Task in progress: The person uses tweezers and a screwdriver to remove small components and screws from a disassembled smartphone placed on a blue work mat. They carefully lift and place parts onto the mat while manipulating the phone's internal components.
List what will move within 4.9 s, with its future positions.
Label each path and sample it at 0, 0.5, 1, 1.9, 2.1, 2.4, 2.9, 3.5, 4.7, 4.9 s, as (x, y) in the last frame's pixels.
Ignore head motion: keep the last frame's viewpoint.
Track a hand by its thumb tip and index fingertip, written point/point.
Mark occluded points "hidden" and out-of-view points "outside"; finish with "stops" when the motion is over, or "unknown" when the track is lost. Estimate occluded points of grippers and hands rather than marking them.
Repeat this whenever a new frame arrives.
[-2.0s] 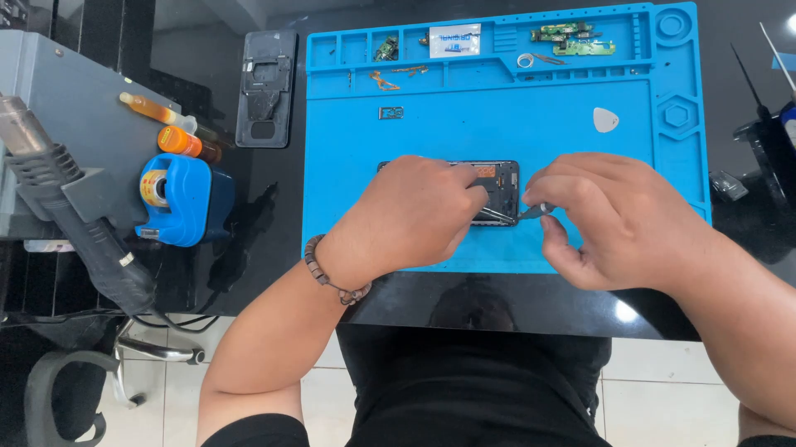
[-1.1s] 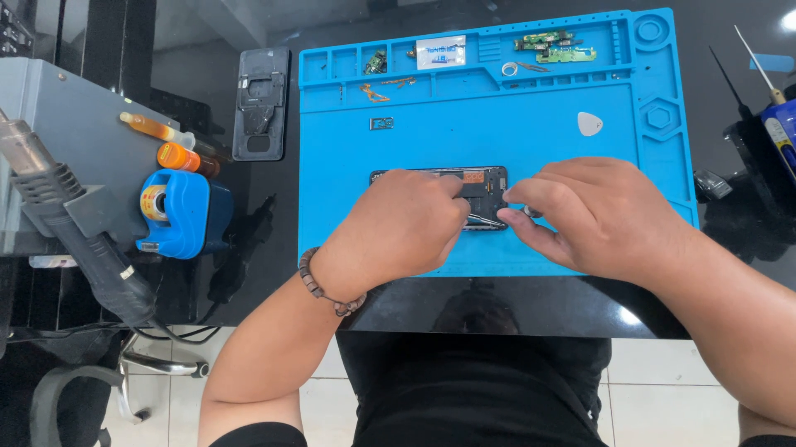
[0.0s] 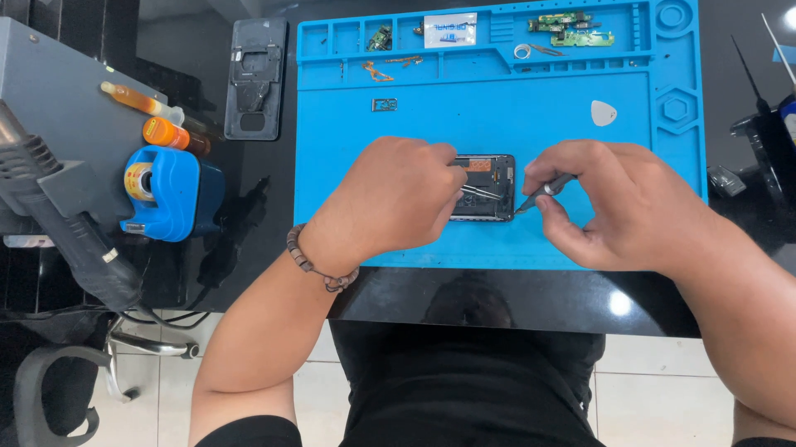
metal tweezers: (470, 189) (462, 176) (467, 199) (466, 204) stops
gray precision screwdriver: (549, 187) (557, 165) (545, 185) (523, 206) (528, 202) (527, 206) (532, 206) (523, 210) (522, 210) (536, 201)
left hand: (457, 188)/(427, 205) (450, 175)/(420, 194) (454, 198)/(437, 203) (443, 196)/(423, 211) (445, 198)/(426, 211) (446, 201)/(423, 214) (462, 205)/(430, 213) stops
right hand: (545, 199)/(538, 171) (542, 172)/(560, 138) (532, 187)/(549, 156) (514, 212)/(522, 195) (521, 221)/(519, 186) (511, 205)/(532, 195) (512, 204)/(542, 195) (515, 209)/(529, 200) (527, 216)/(521, 194) (510, 219)/(545, 187)

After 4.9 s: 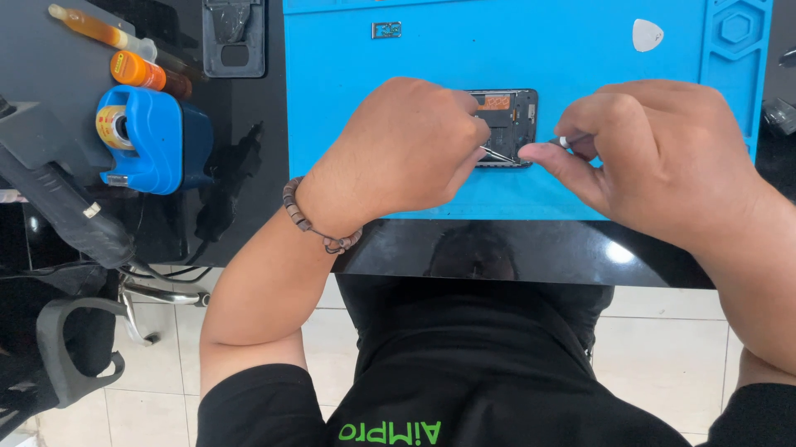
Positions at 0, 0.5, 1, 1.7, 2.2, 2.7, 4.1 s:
gray precision screwdriver: (563, 142) (546, 152) (547, 151) (545, 152) (558, 148) (556, 149) (543, 149)
right hand: (531, 164)/(575, 124) (555, 165)/(554, 134) (549, 157)/(566, 140) (556, 157)/(557, 138) (553, 150)/(566, 133) (546, 163)/(562, 130) (548, 159)/(560, 134)

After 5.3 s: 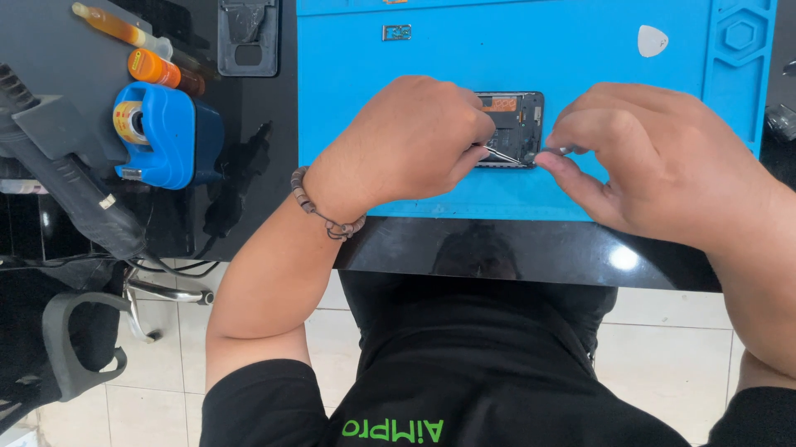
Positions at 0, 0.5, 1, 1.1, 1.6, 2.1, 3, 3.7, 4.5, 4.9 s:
right hand: (545, 162)/(566, 137) (536, 164)/(578, 124) (531, 173)/(558, 131) (528, 169)/(577, 122) (526, 175)/(562, 132) (570, 157)/(554, 139) (543, 151)/(570, 127) (545, 157)/(566, 137) (565, 160)/(550, 144) (547, 158)/(563, 137)

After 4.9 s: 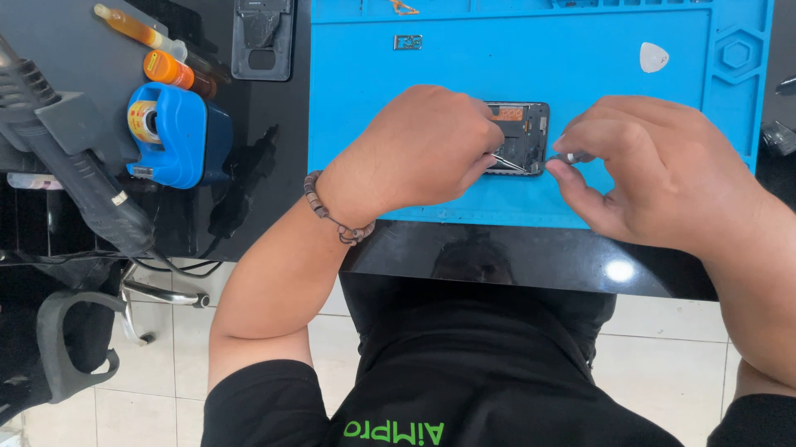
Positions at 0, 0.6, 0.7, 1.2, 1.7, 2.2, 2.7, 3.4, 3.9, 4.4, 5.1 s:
metal tweezers: (499, 159) (500, 158) (499, 158) (501, 161) (498, 159) (500, 157) (494, 142) (372, 14) (384, 31) stops
gray precision screwdriver: (570, 156) (558, 166) (561, 165) (572, 157) (580, 147) (582, 147) (610, 121) (611, 93) (502, 20) outside outside
left hand: (490, 154)/(455, 166) (490, 152)/(453, 169) (491, 154)/(454, 167) (494, 159)/(464, 169) (488, 160)/(461, 163) (491, 158)/(464, 164) (483, 138)/(454, 153) (374, 5)/(364, 21) (376, 20)/(369, 45) (372, 19)/(338, 47) (376, 22)/(349, 49)
right hand: (554, 165)/(572, 145) (549, 168)/(555, 153) (557, 183)/(548, 163) (573, 161)/(566, 141) (574, 151)/(573, 131) (571, 152)/(575, 130) (594, 135)/(601, 114) (593, 108)/(613, 73) (491, 31)/outside (423, 1)/outside (430, 6)/outside

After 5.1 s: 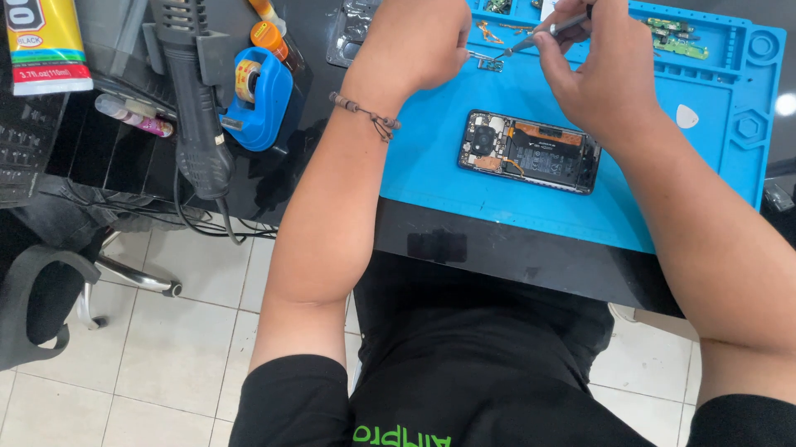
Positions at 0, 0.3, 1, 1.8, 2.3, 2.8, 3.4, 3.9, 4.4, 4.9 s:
metal tweezers: (471, 55) (473, 53) (476, 53) (477, 55) (476, 56) (476, 54) (479, 53) (483, 55) (479, 56) (491, 46)
left hand: (464, 45)/(441, 60) (464, 40)/(446, 58) (462, 41)/(447, 57) (467, 42)/(444, 61) (469, 44)/(442, 64) (467, 45)/(450, 58) (464, 43)/(447, 60) (469, 44)/(450, 60) (470, 46)/(449, 62) (482, 39)/(461, 51)
right hand: (534, 37)/(555, 16) (535, 38)/(557, 16) (538, 37)/(557, 17) (537, 37)/(556, 24) (541, 35)/(556, 24) (540, 36)/(555, 25) (541, 36)/(556, 25) (544, 22)/(568, 21) (553, 15)/(569, 21) outside/(733, 64)

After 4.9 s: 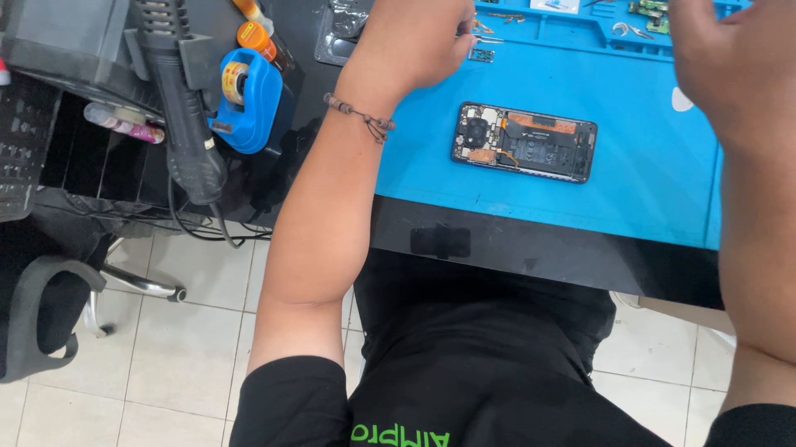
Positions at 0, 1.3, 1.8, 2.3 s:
metal tweezers: (479, 38) (548, 110) (542, 111) (540, 96)
left hand: (469, 31)/(449, 45) (545, 114)/(514, 116) (541, 114)/(518, 113) (532, 100)/(520, 102)
right hand: outside/(725, 45) (600, 125)/(649, 103) (605, 134)/(642, 95) (618, 129)/(640, 100)

